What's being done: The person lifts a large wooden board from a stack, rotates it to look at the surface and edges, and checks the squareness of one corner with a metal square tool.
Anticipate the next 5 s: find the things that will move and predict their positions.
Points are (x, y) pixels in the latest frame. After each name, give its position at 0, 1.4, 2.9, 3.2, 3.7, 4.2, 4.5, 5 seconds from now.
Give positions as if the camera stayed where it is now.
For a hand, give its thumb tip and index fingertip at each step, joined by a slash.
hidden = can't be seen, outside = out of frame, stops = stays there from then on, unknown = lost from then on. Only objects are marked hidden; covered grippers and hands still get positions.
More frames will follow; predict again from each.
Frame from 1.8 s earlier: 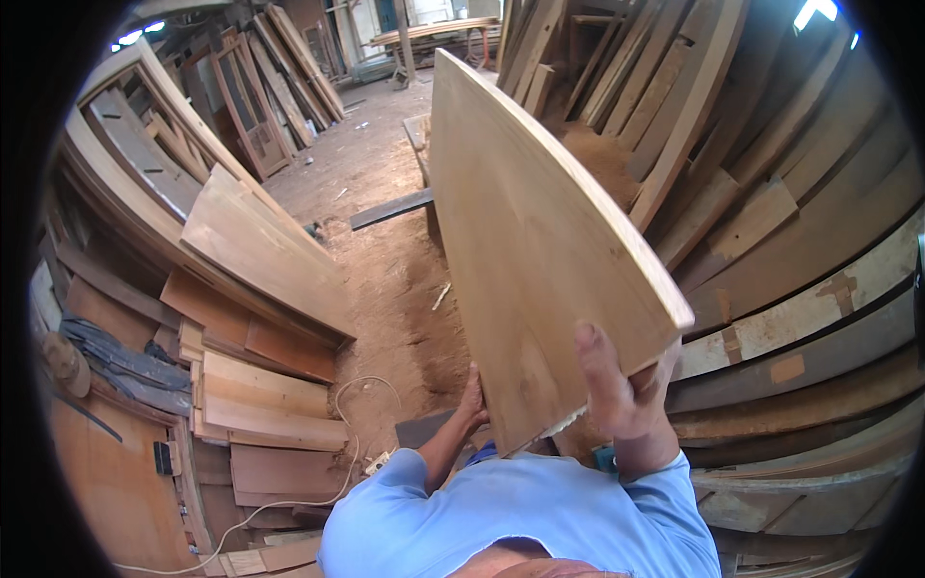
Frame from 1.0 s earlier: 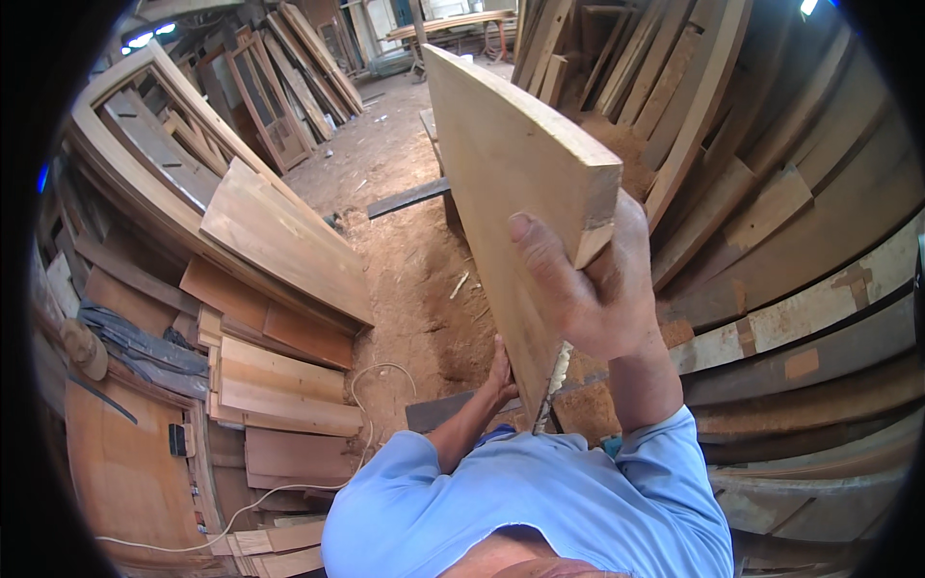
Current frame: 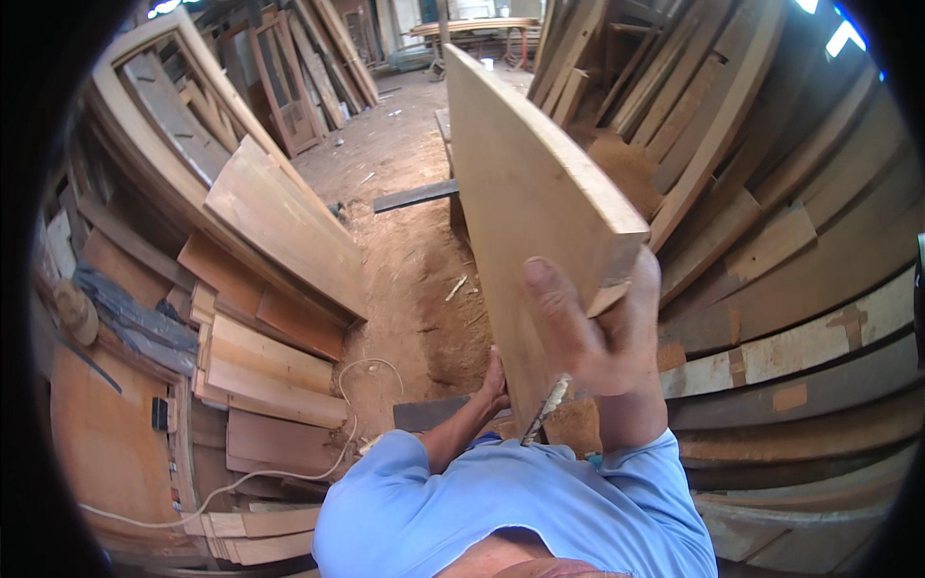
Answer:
large wooden board: (523, 224) (508, 209) (500, 257) (485, 262) (484, 247) (513, 211) (505, 207) (501, 206)
right hand: (541, 268)/(569, 172) (506, 258)/(549, 159) (738, 282)/(737, 274) (751, 292)/(743, 287) (779, 290)/(762, 283) (801, 263)/(779, 267) stops

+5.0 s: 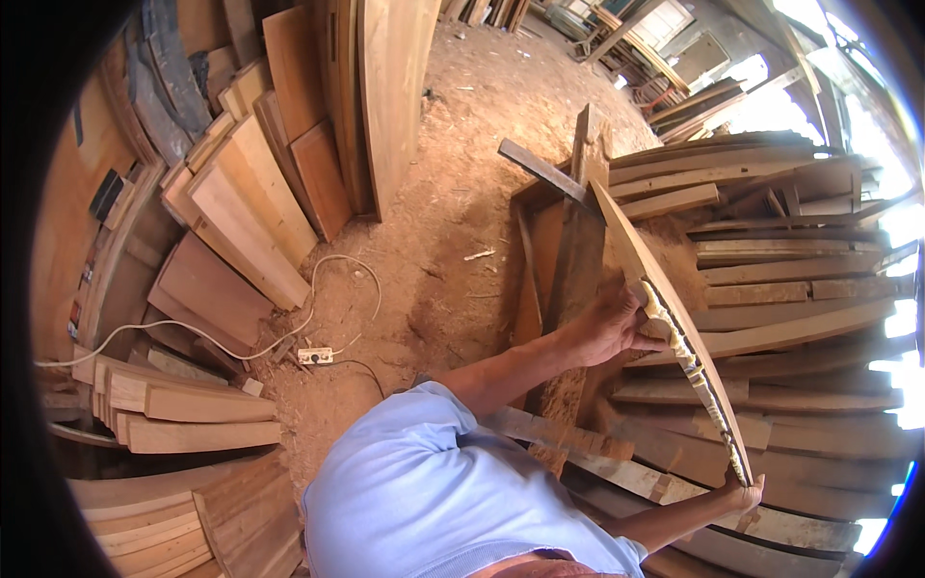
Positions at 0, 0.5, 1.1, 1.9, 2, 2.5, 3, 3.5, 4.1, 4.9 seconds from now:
large wooden board: (668, 303) (632, 335) (562, 338) (534, 323) (534, 323) (541, 322) (549, 320) (538, 315) (514, 289) (557, 313)
left hand: (633, 293)/(657, 271) (536, 257)/(557, 271) (435, 330)/(423, 308) (410, 320)/(393, 310) (411, 317)/(395, 308) (448, 288)/(428, 279) (457, 292)/(434, 288) (437, 291)/(417, 290) (409, 286)/(387, 284) (532, 290)/(531, 278)
right hand: (762, 473)/(747, 462) (705, 496)/(699, 479) (556, 501)/(546, 485) (492, 476)/(474, 470) (489, 474)/(471, 473) (523, 459)/(521, 472) (532, 454)/(533, 468) (534, 454)/(533, 466) (520, 434)/(538, 443) (536, 427)/(526, 429)

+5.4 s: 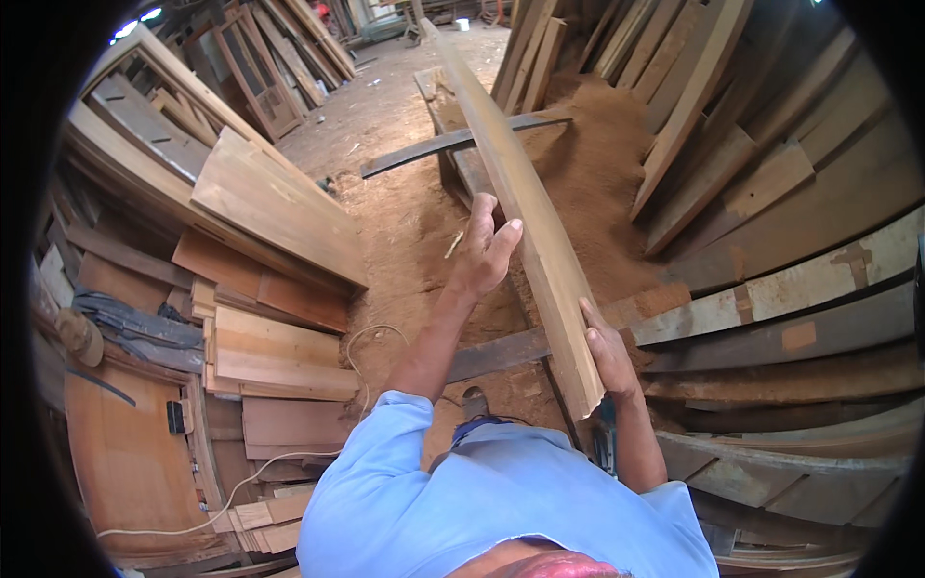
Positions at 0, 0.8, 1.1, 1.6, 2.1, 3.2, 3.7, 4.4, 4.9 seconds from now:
large wooden board: (532, 217) (607, 225) (617, 216) (550, 189) (565, 216) (614, 289) (598, 289) (561, 245) (557, 238)
metal try square: (678, 559) (678, 559) (678, 559) (678, 559) (678, 559) (678, 559) (678, 559) (674, 567) outside
left hand: (514, 222)/(506, 218) (604, 196)/(587, 171) (635, 212)/(641, 194) (606, 191)/(605, 207) (629, 260)/(639, 247) (654, 254)/(639, 252) (612, 206)/(636, 190) (519, 136)/(540, 127) (509, 126)/(529, 123)
right hand: (589, 329)/(585, 302) (654, 365)/(656, 330) (650, 339)/(658, 331) (590, 344)/(607, 332) (601, 342)/(608, 331) (524, 477)/(524, 486) (598, 550)/(588, 549) (621, 560)/(608, 562) outside

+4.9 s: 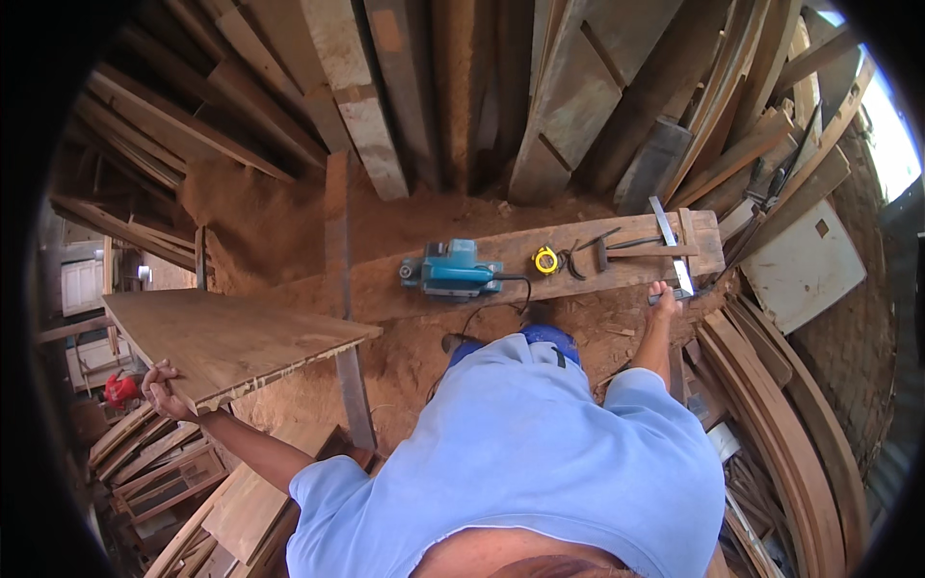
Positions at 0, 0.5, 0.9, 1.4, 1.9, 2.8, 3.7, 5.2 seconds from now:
large wooden board: (228, 337) (226, 339) (211, 360) (161, 383) (150, 389) (151, 387) (151, 386) (170, 364)
metal try square: (672, 249) (710, 258) (510, 144) (159, 268) (166, 372) (151, 365) (142, 358) (202, 403)
left hand: (153, 388)/(152, 368) (162, 382)/(158, 363) (187, 375)/(175, 361) (190, 370)/(182, 365) (186, 401)/(185, 390) (203, 410)/(191, 402) (201, 409)/(191, 403) (260, 354)/(205, 378)
right hand: (670, 286)/(669, 288) (722, 270)/(716, 273) (612, 169)/(619, 161) (197, 245)/(195, 243) (155, 336)/(152, 338) (144, 326)/(140, 328) (139, 327)/(138, 323) (195, 354)/(198, 349)

